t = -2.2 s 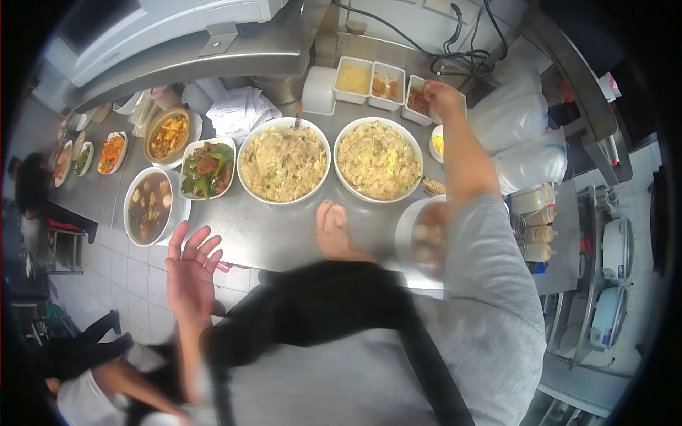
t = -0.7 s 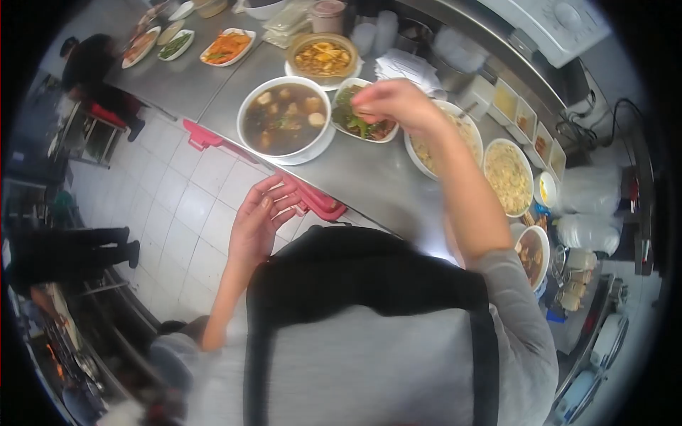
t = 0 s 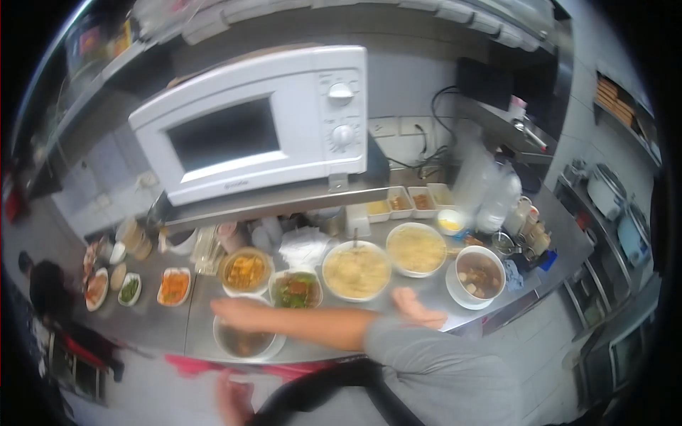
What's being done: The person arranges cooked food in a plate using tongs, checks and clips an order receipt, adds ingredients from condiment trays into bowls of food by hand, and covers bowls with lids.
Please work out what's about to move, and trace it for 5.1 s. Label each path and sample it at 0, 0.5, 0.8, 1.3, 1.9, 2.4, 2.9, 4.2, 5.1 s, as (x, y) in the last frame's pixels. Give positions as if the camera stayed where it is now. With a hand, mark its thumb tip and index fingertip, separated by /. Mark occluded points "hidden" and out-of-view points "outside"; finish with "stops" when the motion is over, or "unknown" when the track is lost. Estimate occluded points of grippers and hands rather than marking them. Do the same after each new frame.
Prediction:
left hand: (228, 383)/(226, 370) (268, 356)/(252, 335) (312, 342)/(291, 326) (377, 345)/(352, 337) (377, 354)/(351, 351) (373, 351)/(347, 348) (391, 345)/(347, 337) (396, 339)/(380, 329) (394, 348)/(375, 339)
right hand: (224, 318)/(220, 312) (427, 162)/(420, 159) (512, 78)/(511, 74) (528, 57)/(525, 51) (591, 99)/(598, 98) (597, 114)/(608, 113) (616, 122)/(629, 121) (534, 63)/(526, 57) (520, 54)/(518, 46)

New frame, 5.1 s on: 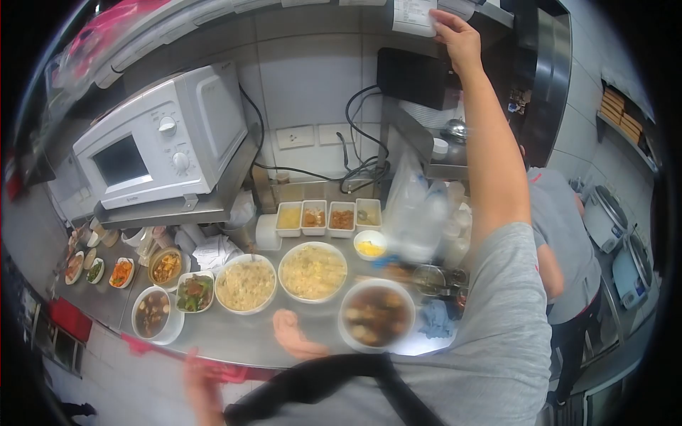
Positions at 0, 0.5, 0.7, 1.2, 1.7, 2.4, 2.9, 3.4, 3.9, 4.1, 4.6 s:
left hand: (200, 361)/(196, 348) (199, 362)/(195, 350) (199, 363)/(196, 352) (199, 361)/(195, 350) (199, 361)/(195, 348) (236, 332)/(235, 327) (285, 349)/(279, 335) (286, 346)/(279, 329) (263, 340)/(252, 324) (247, 334)/(241, 322) (248, 334)/(243, 322)
right hand: (435, 23)/(433, 13) (377, 9)/outside (382, 6)/outside (383, 5)/outside (382, 7)/outside (457, 36)/(442, 24) (338, 340)/(339, 335) (304, 352)/(304, 352) (303, 321)/(303, 313) (304, 309)/(309, 302) (303, 297)/(307, 300)

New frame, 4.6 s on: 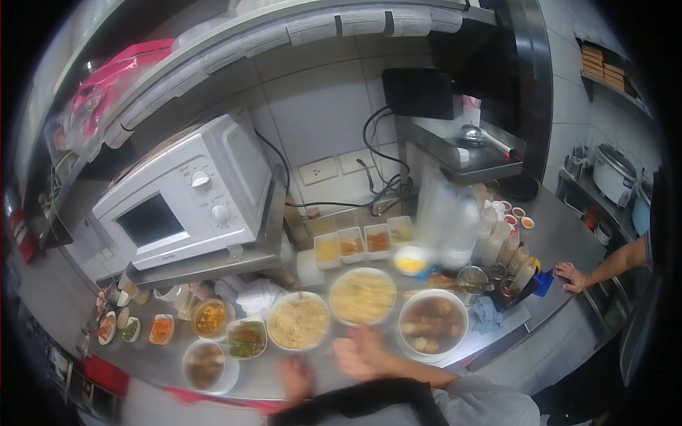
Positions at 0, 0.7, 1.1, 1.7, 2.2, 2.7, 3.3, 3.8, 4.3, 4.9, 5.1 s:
white bowl of fried rice: (362, 296) (362, 296) (362, 296) (362, 296) (362, 296) (364, 287) (556, 337) (575, 272) (554, 238) hidden hidden
left hand: (310, 369)/(303, 359) (326, 325)/(324, 311) (350, 100)/(339, 62) (348, 76)/(346, 61) (139, 351)/(135, 315) (286, 421)/(286, 407) (340, 400)/(347, 394) (378, 425)/(379, 415) outside outside outside
right hand: (357, 323)/(361, 325) (359, 328)/(363, 327) (360, 330)/(364, 328) (362, 331)/(364, 329) (364, 313)/(363, 312) (376, 317)/(375, 311) (557, 370)/(554, 364) (578, 282)/(573, 281) (572, 235)/(569, 237) outside unknown

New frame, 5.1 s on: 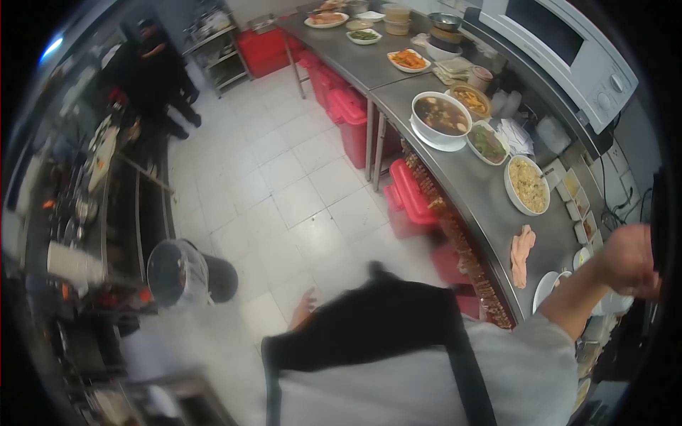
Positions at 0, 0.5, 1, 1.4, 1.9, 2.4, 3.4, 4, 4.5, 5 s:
beige clay pot lid: (359, 24) (359, 24) (359, 24) (361, 27) (360, 6) (437, 65) (469, 92) (459, 62) (458, 77) (518, 200)
tan clay pot of tofu stew: (469, 101) (469, 101) (469, 101) (469, 101) (469, 101) (469, 101) (469, 101) (456, 69) (452, 88) (502, 216)
white underplate: (466, 107) (466, 107) (466, 107) (466, 107) (466, 107) (466, 107) (466, 107) (453, 77) (447, 98) (491, 220)
left hand: (319, 310)/(311, 290) (258, 208)/(256, 198) (308, 41)/(308, 44) (349, 27)/(351, 31) (350, 9)/(354, 6) (434, 47)/(444, 48) (455, 93)/(457, 93) (440, 64)/(445, 64) (439, 76)/(451, 79) (492, 177)/(501, 178)

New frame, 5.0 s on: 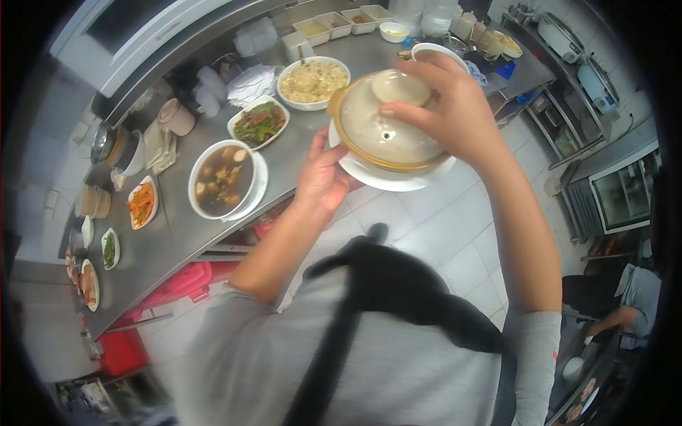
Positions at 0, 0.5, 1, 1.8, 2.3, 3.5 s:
beige clay pot lid: (392, 117) (506, 95) (544, 99) (543, 83) (530, 59) (535, 34)
tan clay pot of tofu stew: (390, 136) (510, 99) (546, 101) (545, 85) (531, 60) (536, 36)
white underplate: (391, 151) (509, 105) (546, 103) (546, 84) (532, 59) (535, 37)
left hand: (347, 141)/(337, 125) (478, 94)/(463, 77) (531, 93)/(524, 88) (538, 67)/(539, 72) (531, 58)/(526, 61) (463, 88)/(458, 88)
right hand: (389, 112)/(407, 71) (559, 114)/(545, 106) (570, 102)/(561, 99) (559, 88)/(553, 85) (546, 61)/(541, 61) (550, 29)/(551, 29)

